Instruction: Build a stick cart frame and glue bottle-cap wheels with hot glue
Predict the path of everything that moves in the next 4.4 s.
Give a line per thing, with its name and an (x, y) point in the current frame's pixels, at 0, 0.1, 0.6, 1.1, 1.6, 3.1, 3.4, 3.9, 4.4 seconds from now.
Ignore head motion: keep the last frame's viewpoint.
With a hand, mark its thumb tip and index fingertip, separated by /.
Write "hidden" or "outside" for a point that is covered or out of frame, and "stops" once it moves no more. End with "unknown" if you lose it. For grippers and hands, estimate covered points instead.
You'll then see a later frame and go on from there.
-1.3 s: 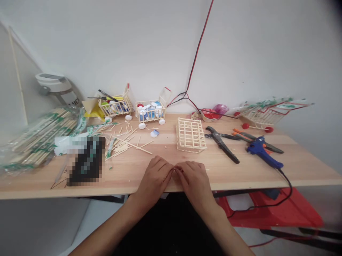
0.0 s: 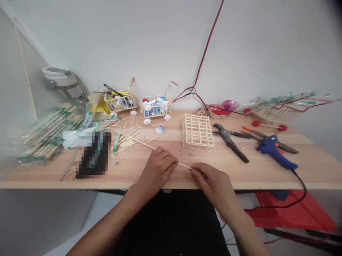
long thin wooden stick: (185, 166) (186, 167) (187, 174) (210, 172) (162, 125) (198, 142) (198, 143) stops
left hand: (177, 162)/(178, 165) (176, 160)/(177, 163) (175, 160)/(177, 162) (184, 163)/(184, 167) (144, 128)/(144, 130) (174, 142)/(176, 144) (177, 142)/(179, 144) (182, 141)/(183, 144) (182, 141)/(183, 143)
right hand: (193, 170)/(190, 171) (195, 173)/(192, 178) (193, 180)/(194, 194) (218, 174)/(215, 183) (207, 162)/(201, 161) (220, 156)/(215, 153) (222, 152)/(219, 142) (221, 153)/(218, 144) (221, 154)/(219, 143)

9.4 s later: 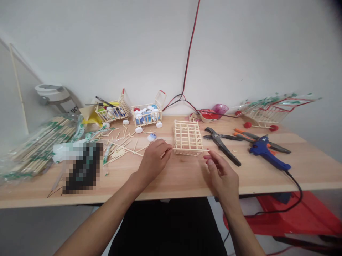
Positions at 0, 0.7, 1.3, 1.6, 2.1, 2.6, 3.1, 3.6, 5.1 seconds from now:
long thin wooden stick: (189, 149) (189, 149) (189, 149) (188, 149) (191, 149) (192, 150) (196, 153) (187, 157) (175, 161)
left hand: (170, 150)/(173, 151) (170, 149)/(172, 152) (170, 150)/(172, 152) (169, 150)/(170, 150) (171, 149)/(171, 152) (171, 150)/(171, 153) (172, 152)/(173, 155) (175, 157)/(174, 161) (167, 161)/(162, 150)
right hand: (209, 161)/(208, 151) (209, 161)/(208, 151) (209, 161)/(208, 151) (210, 161)/(209, 151) (210, 161)/(210, 151) (212, 161)/(215, 149) (217, 162)/(218, 150) (191, 162)/(189, 153) (177, 166)/(174, 167)

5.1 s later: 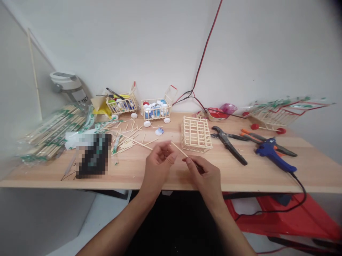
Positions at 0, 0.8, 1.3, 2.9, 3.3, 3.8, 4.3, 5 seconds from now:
long thin wooden stick: (184, 154) (181, 157) (179, 158) (179, 151) (178, 156) (175, 160) (176, 160) (169, 160)
black cutting pliers: (228, 144) (228, 144) (228, 144) (283, 136) (220, 152) (210, 153) (219, 150) (192, 173)
left hand: (178, 154)/(172, 143) (183, 160)/(181, 160) (181, 157)/(178, 160) (185, 151)/(181, 154) (183, 157)/(181, 161) (182, 159)/(179, 164) (180, 162)/(178, 164) (174, 160)/(170, 165)
right hand: (187, 159)/(183, 161) (182, 163)/(179, 167) (178, 167)/(173, 169) (281, 168)/(277, 167) (207, 174)/(201, 162) (201, 171)/(192, 155) (206, 168)/(199, 152) (189, 191)/(184, 182)

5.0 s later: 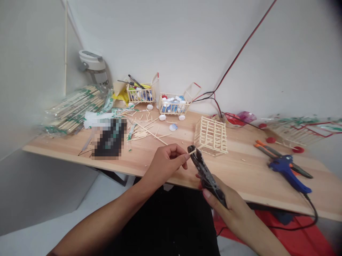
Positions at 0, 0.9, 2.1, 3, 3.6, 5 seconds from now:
long thin wooden stick: (187, 155) (184, 154) (183, 148) (179, 146) (177, 144) (167, 136)
black cutting pliers: (205, 173) (197, 169) (190, 163) (186, 160) (185, 157) (174, 148)
left hand: (193, 155)/(187, 160) (187, 155)/(186, 159) (169, 155)/(181, 150) (165, 156)/(176, 146) (162, 154)/(175, 144) (152, 148)/(160, 144)
right hand: (202, 189)/(195, 180) (195, 178)/(198, 185) (188, 172)/(190, 178) (184, 169)/(187, 177) (182, 166)/(185, 172) (171, 156)/(178, 168)

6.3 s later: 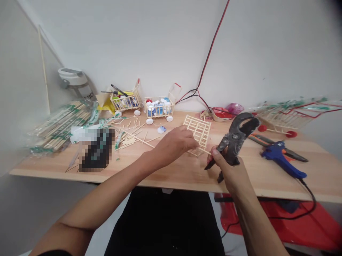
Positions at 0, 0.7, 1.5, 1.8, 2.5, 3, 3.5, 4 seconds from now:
long thin wooden stick: (201, 149) (193, 141) (196, 140) stops
black cutting pliers: (234, 142) (227, 139) (231, 140) (232, 140) (232, 140) (233, 141) (235, 141) (238, 143)
left hand: (196, 147)/(195, 150) (175, 131)/(179, 131) (177, 135)/(179, 135) (177, 135)/(180, 135) (177, 136)/(180, 135) (177, 138)/(180, 136) (177, 137)/(179, 137) (180, 135)/(181, 136)
right hand: (212, 150)/(211, 160) (208, 144)/(209, 154) (214, 146)/(212, 151) (213, 146)/(211, 150) (212, 146)/(211, 151) (212, 146)/(212, 150) (212, 147)/(211, 151) (214, 147)/(214, 150)

